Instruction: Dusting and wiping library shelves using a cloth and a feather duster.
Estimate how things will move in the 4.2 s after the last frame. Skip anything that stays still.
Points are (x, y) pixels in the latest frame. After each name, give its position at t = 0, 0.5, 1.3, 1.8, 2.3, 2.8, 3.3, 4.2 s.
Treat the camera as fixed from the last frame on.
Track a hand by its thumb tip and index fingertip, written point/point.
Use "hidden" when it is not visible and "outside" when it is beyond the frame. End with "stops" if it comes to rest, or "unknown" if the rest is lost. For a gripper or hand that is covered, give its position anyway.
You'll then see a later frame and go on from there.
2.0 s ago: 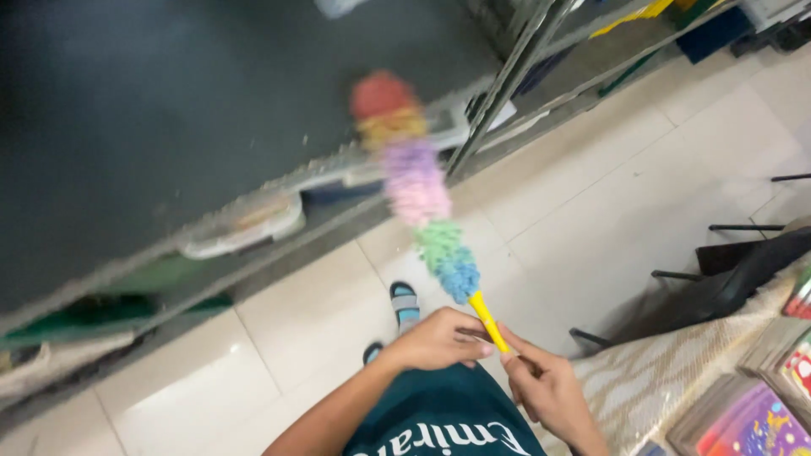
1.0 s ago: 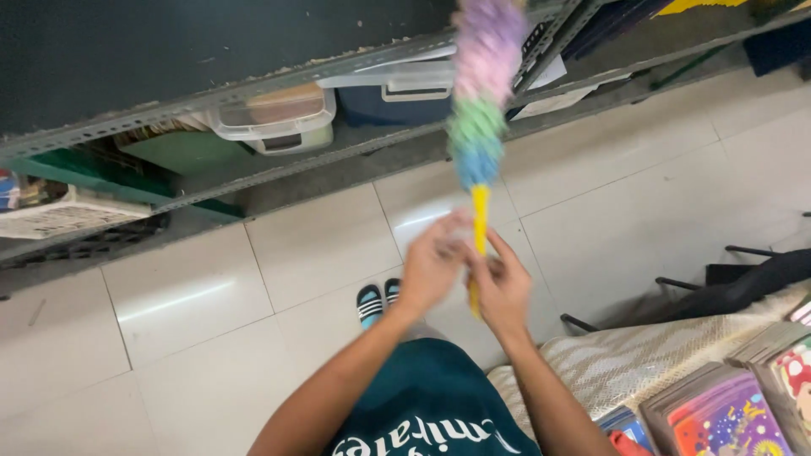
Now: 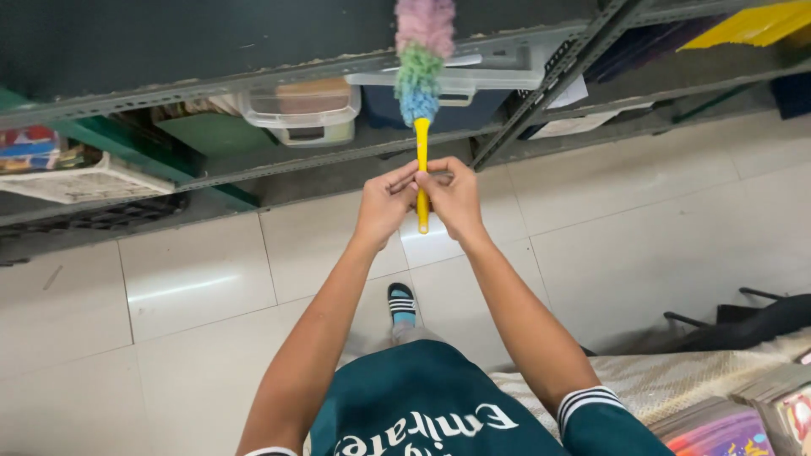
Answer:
rainbow feather duster with yellow handle: (421, 66) (216, 108) (144, 208) (173, 236) (18, 211) (33, 238) (11, 189) outside
left hand: (420, 189)/(422, 166) (281, 219)/(279, 194) (239, 322)/(227, 281) (230, 322)/(227, 290) (103, 305)/(80, 276) (64, 360)/(74, 332) (81, 301)/(95, 274) outside/(21, 401)
right hand: (423, 178)/(426, 170) (276, 208)/(281, 204) (225, 316)/(230, 306) (264, 333)/(267, 317) (114, 308)/(120, 296) (90, 371)/(106, 350) (65, 313)/(80, 299) (32, 445)/(45, 410)

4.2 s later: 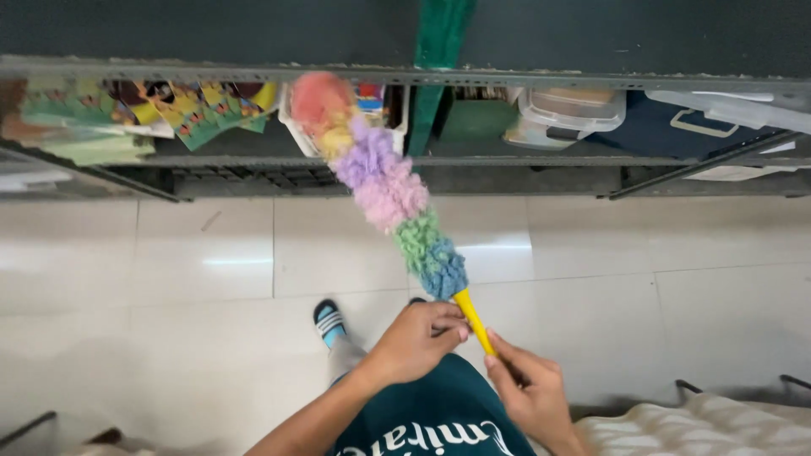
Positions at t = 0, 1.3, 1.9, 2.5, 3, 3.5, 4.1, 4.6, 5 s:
rainbow feather duster with yellow handle: (412, 228) (281, 25) outside outside outside outside outside outside outside
left hand: (464, 335)/(470, 318) (311, 159)/(318, 126) (212, 54)/(220, 33) (71, 134)/(83, 108) outside outside outside outside outside
right hand: (494, 358)/(495, 330) (317, 138)/(321, 118) (217, 40)/(227, 22) (82, 118)/(101, 98) outside (38, 74)/(52, 60) outside outside outside

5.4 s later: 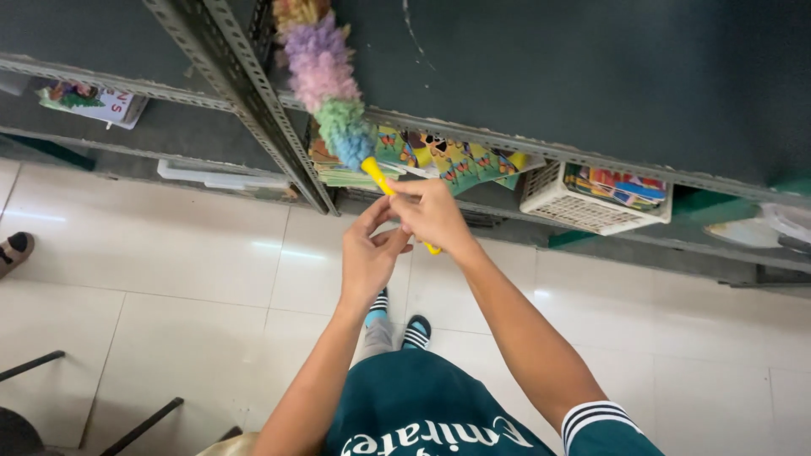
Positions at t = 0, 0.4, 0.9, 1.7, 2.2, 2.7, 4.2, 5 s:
rainbow feather duster with yellow handle: (337, 117) (389, 176) (506, 98) (367, 100) (586, 175) (655, 144) (746, 76) hidden
left hand: (406, 225)/(392, 193) (469, 299)/(458, 265) (524, 232)/(528, 190) (427, 226)/(419, 187) (576, 303)/(585, 278) (617, 250)/(625, 232) (715, 183)/(708, 160) (802, 119)/(791, 120)
right hand: (393, 199)/(386, 184) (460, 268)/(452, 246) (528, 194)/(524, 177) (419, 191)/(415, 172) (586, 289)/(583, 267) (633, 240)/(631, 226) (724, 172)/(711, 165) outside

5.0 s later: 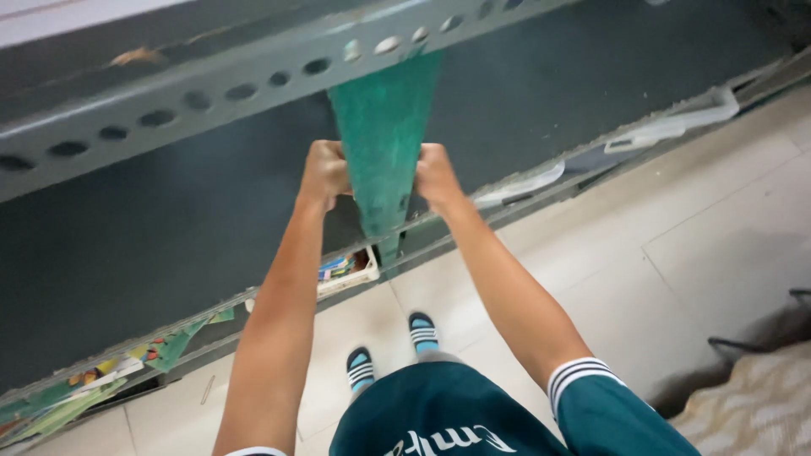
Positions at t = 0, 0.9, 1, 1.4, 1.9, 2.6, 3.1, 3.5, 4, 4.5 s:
rainbow feather duster with yellow handle: hidden (426, 139) (423, 140) (500, 108) (606, 59) (668, 86) outside (636, 49) (762, 102) (776, 72)
left hand: (359, 157)/(361, 156) (431, 262)/(423, 242) (450, 248)/(443, 226) (521, 212)/(521, 191) (624, 158)/(619, 138) (702, 193)/(695, 163) (656, 79)/(653, 62) (689, 142)/(672, 113) (796, 215)/(790, 183) (772, 175)/(776, 160)
right hand: (393, 159)/(393, 166) (458, 232)/(459, 223) (454, 237)/(456, 226) (525, 187)/(527, 182) (618, 140)/(615, 138) (686, 175)/(679, 171) (646, 64)/(641, 60) (675, 124)/(660, 118) (793, 194)/(780, 187) (783, 156)/(764, 149)

